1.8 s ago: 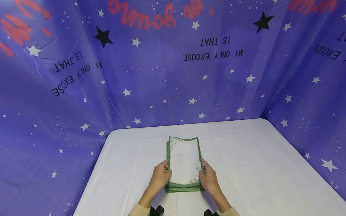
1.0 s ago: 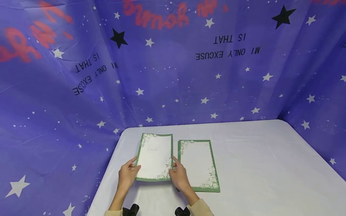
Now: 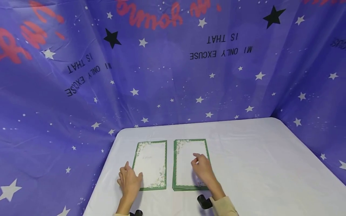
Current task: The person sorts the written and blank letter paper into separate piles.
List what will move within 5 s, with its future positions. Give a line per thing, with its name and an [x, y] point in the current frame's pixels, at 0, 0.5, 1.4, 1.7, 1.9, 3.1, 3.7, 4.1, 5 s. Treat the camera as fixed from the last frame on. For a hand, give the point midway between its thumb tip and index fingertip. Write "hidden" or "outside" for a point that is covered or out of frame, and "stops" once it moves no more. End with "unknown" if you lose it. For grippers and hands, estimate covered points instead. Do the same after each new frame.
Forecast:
blank green-bordered letter paper: [191, 163] [191, 163] [193, 163] [193, 161] [197, 158] [241, 163] stops
left hand: [135, 169] [168, 159] [176, 164] [178, 160] [182, 158] [228, 181] [196, 162] [174, 168] [179, 166]
right hand: [194, 159] [217, 165] [210, 165] [210, 162] [215, 161] [264, 169] [225, 167] [211, 172] [212, 167]

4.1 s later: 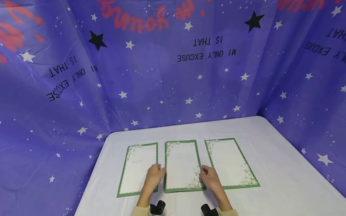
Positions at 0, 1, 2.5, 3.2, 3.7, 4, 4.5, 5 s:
blank green-bordered letter paper: [183, 165] [183, 163] [228, 162] stops
blank green-bordered letter paper: hidden hidden [183, 165] [183, 165] [181, 165] [178, 164] [179, 163] [185, 158]
left hand: [165, 169] [170, 167] [214, 175] [167, 172] [167, 172] [164, 171] [164, 169] [170, 161]
right hand: [202, 171] [202, 167] [250, 169] [203, 174] [201, 174] [197, 174] [197, 171] [203, 162]

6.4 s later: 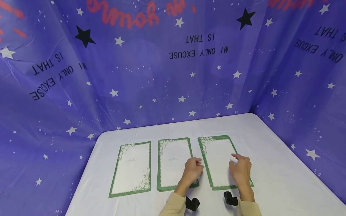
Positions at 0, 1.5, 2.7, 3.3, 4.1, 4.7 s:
written green-bordered letter paper: [176, 163] [173, 156] [130, 167] stops
written green-bordered letter paper: hidden hidden [175, 162] [175, 162] [176, 159] [158, 154]
left hand: [202, 166] [157, 159] [118, 175] [151, 163] [161, 161] [140, 155]
right hand: [232, 160] [191, 162] [149, 176] [191, 163] [194, 162] [176, 156]

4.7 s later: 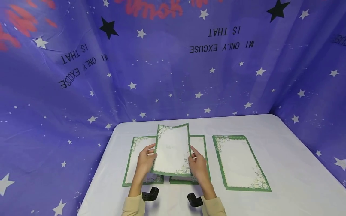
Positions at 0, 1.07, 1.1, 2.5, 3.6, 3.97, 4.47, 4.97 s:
written green-bordered letter paper: [172, 149] [145, 160] [145, 160] [145, 160] hidden hidden hidden hidden
written green-bordered letter paper: hidden [190, 158] [190, 158] [190, 158] [156, 153] [147, 159] stops
left hand: [155, 149] [129, 165] [129, 164] [173, 162] [139, 155] [129, 166] [137, 161] [173, 163]
right hand: [190, 152] [167, 163] [168, 163] [207, 163] [173, 156] [162, 162] [173, 160] [208, 164]

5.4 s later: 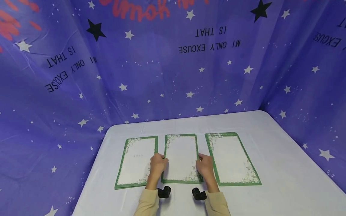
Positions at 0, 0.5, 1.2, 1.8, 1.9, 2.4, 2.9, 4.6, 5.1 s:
blank green-bordered letter paper: [182, 157] [182, 157] [224, 153] [229, 158] stops
left hand: [165, 162] [169, 158] [208, 167] [215, 170] [213, 169] [174, 156] [166, 158] [163, 159] [172, 155]
right hand: [200, 158] [201, 154] [246, 153] [250, 160] [248, 157] [204, 157] [204, 157] [202, 159] [207, 153]

